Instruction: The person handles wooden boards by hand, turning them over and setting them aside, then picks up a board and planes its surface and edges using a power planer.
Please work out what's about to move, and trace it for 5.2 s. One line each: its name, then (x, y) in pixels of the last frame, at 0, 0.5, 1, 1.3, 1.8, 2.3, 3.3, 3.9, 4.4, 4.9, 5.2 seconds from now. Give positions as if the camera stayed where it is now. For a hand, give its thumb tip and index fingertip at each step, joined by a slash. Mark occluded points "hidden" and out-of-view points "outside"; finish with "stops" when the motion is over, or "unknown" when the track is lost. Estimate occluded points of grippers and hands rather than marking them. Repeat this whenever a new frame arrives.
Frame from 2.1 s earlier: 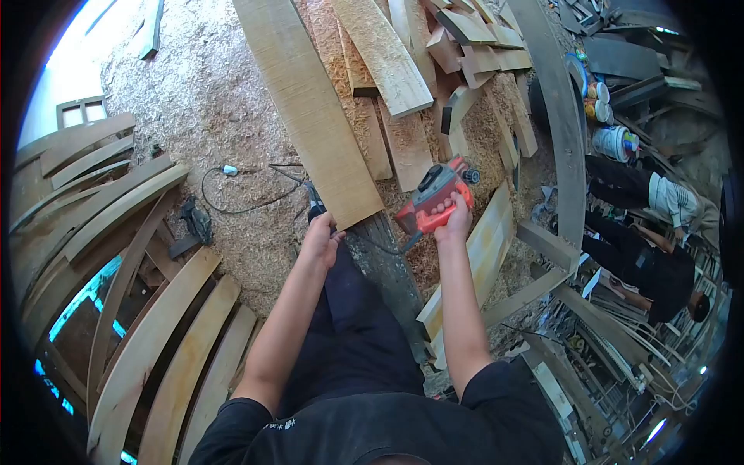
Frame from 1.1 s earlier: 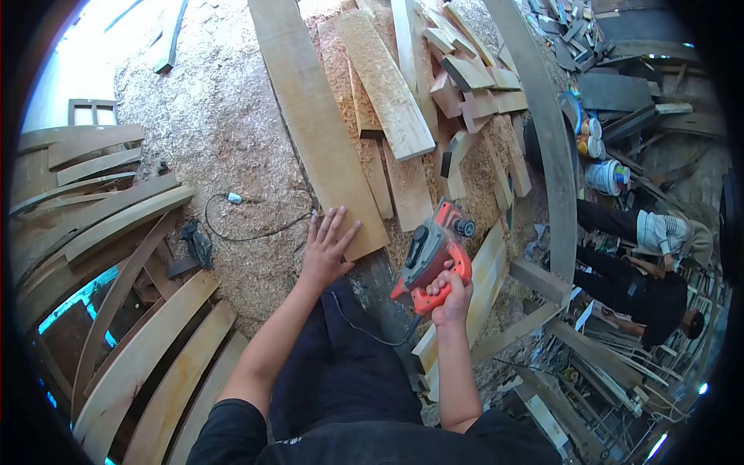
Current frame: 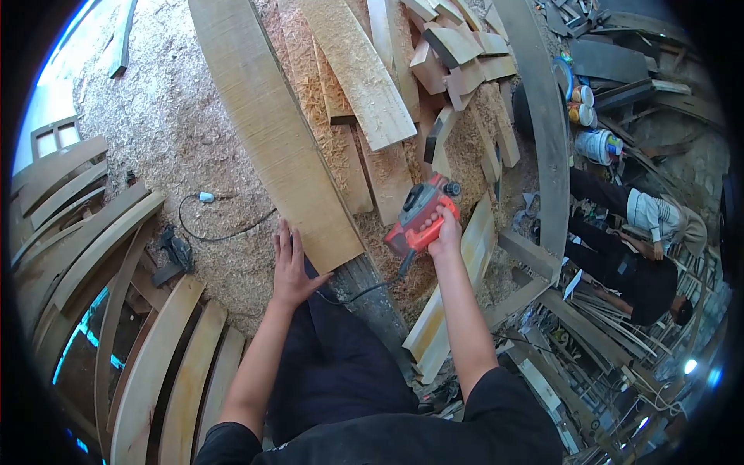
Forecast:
long light wooden board: (270, 130) (270, 136) (284, 173) (290, 179) (284, 165) (267, 145) (275, 150) (277, 164) (252, 164) (113, 96) hidden
left hand: (327, 273)/(295, 226) (325, 272)/(292, 224) (322, 282)/(290, 237) (322, 284)/(292, 238) (319, 285)/(289, 236) (320, 285)/(287, 237) (328, 280)/(292, 247) (334, 291)/(307, 279) outside unknown
right hand: (439, 206)/(437, 207) (428, 192)/(428, 194) (372, 251)/(377, 232) (345, 244)/(346, 220) (344, 236)/(350, 214) (343, 237)/(352, 220) (347, 241)/(355, 227) (357, 280)/(365, 250) outside/(456, 420) outside unknown

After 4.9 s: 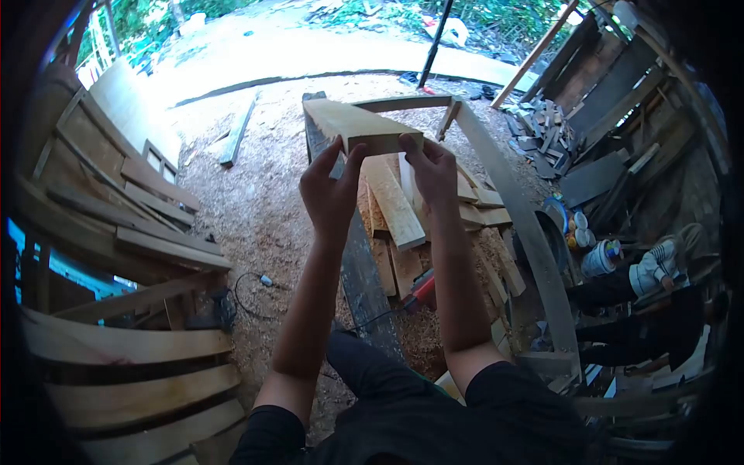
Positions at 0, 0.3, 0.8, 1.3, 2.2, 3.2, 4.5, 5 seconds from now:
long light wooden board: (355, 122) (353, 46) (346, 5) (335, 8) (284, 10) (275, 14) (266, 18) (273, 16)
left hand: (363, 150)/(343, 138) (347, 65)/(330, 60) (345, 16)/(331, 19) (331, 25)/(313, 33) (247, 39)/(244, 49) (226, 46)/(228, 61) (217, 55)/(220, 69) (230, 54)/(230, 68)
right hand: (403, 137)/(401, 138) (394, 58)/(395, 62) (395, 12)/(395, 21) (382, 9)/(381, 24) (307, 11)/(315, 15) (284, 10)/(301, 10) (273, 9)/(286, 11) (286, 7)/(299, 11)

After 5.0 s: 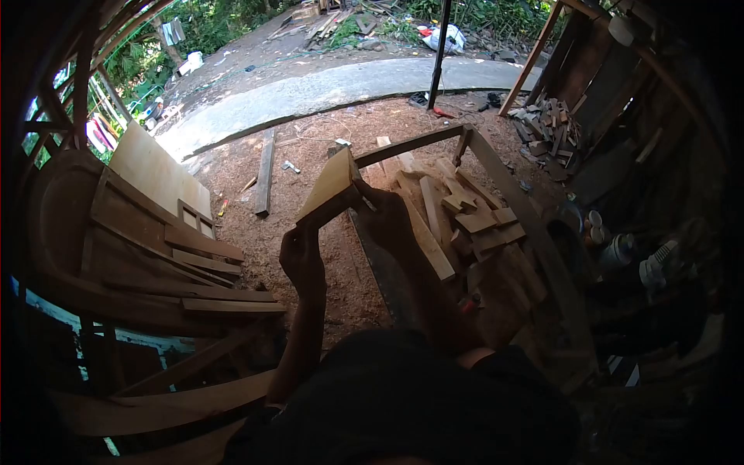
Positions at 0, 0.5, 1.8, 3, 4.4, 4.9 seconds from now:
long light wooden board: (332, 186) (344, 187) (385, 222) (387, 266) (386, 273) (386, 273)
red and grey power planer: (468, 305) (468, 305) (468, 305) (468, 305) (452, 305) (412, 328)
black power cord: hidden hidden hidden (417, 337) (398, 365) (375, 395)
left hand: (308, 225)/(308, 229) (331, 228)/(326, 228) (410, 287)/(397, 279) (404, 333)/(404, 315) (394, 363)/(391, 358) (352, 387)/(348, 385)
right hand: (348, 193)/(353, 180) (373, 197)/(371, 184) (447, 271)/(449, 268) (429, 328)/(432, 324) (460, 303)/(458, 303) (416, 338)/(416, 335)

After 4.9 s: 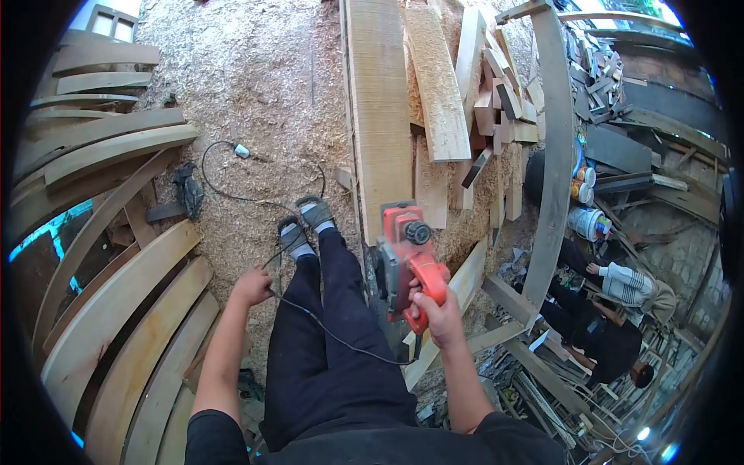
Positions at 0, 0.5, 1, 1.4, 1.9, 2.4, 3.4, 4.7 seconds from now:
red and grey power planer: (407, 262) (389, 289) (383, 288) (380, 278) (377, 262) (377, 246) (371, 190) (364, 53)
black power cord: (305, 310) (296, 327) (286, 323) (285, 321) (291, 300) (289, 291) (277, 262) (245, 123)
left hand: (272, 295)/(267, 290) (268, 310)/(262, 311) (263, 303)/(255, 307) (264, 303)/(256, 310) (268, 293)/(262, 303) (270, 284)/(263, 295) (254, 246)/(245, 265) (220, 92)/(207, 113)
right hand: (414, 297)/(414, 284) (389, 305)/(389, 310) (392, 305)/(382, 319) (387, 301)/(381, 312) (386, 288)/(381, 302) (385, 272)/(381, 287) (384, 206)/(379, 226) (371, 63)/(365, 82)

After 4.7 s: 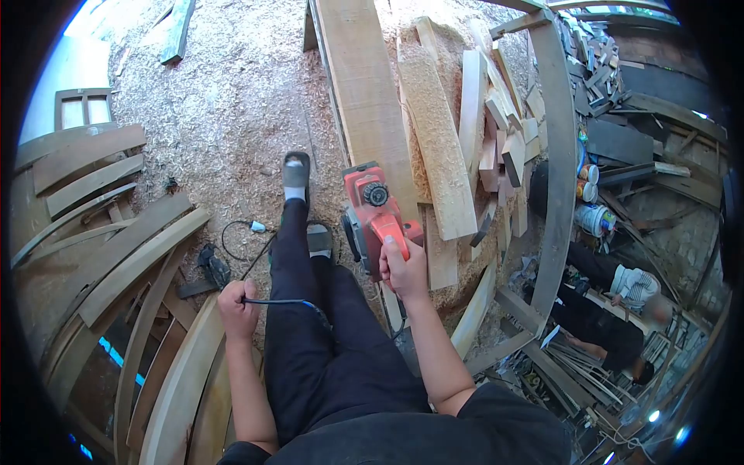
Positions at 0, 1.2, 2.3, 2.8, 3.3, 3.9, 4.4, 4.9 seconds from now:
red and grey power planer: (377, 219) (337, 68) outside outside outside (473, 302) (502, 383) (486, 415)
black power cord: (285, 302) (210, 153) (199, 66) (196, 39) (189, 49) (142, 351) outside outside
left hand: (251, 280)/(247, 299) (185, 140)/(176, 159) (167, 76)/(158, 99) (166, 57)/(157, 77) (153, 74)/(145, 94) (93, 343)/(94, 356) outside outside
right hand: (386, 238)/(383, 256) (359, 72)/(351, 95) outside outside outside (546, 252)/(517, 277) (548, 369)/(529, 379) (520, 404)/(509, 413)

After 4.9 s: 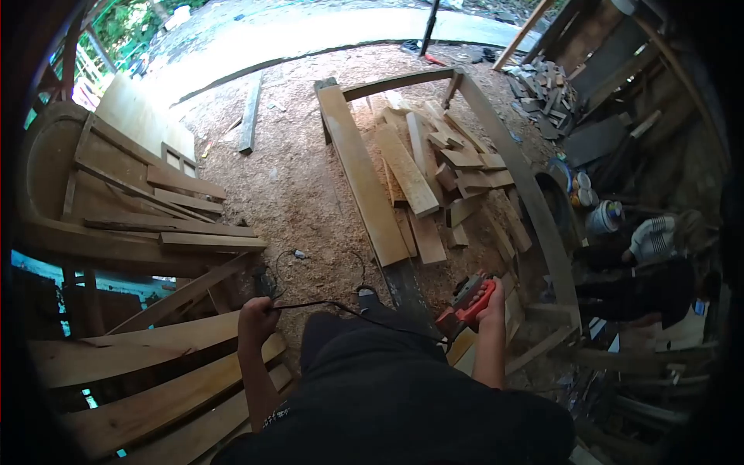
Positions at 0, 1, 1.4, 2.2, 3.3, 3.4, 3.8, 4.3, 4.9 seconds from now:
long light wooden board: (362, 174) (362, 174) (362, 174) (362, 174) (365, 200) (365, 199) (365, 199) (379, 190) (360, 112)
red and grey power planer: (467, 302) (472, 347) (459, 269) (443, 239) (439, 223) (439, 223) (439, 223) (439, 223) hidden
black power cord: (316, 303) (344, 374) (359, 317) (365, 299) (335, 281) stops
left hand: (279, 304)/(266, 311) (305, 370)/(301, 379) (320, 324)/(315, 332) (341, 309)/(337, 316) (389, 268)/(375, 246) (388, 266)/(373, 245) (385, 264)/(373, 243) (400, 230)/(378, 211) (366, 106)/(353, 98)
right hand: (496, 276)/(488, 287) (500, 316)/(491, 327) (473, 255)/(472, 262) (454, 227)/(451, 230) (404, 254)/(409, 238) (404, 257)/(407, 240) (404, 254)/(408, 240) (416, 222)/(425, 206) (412, 100)/(414, 94)

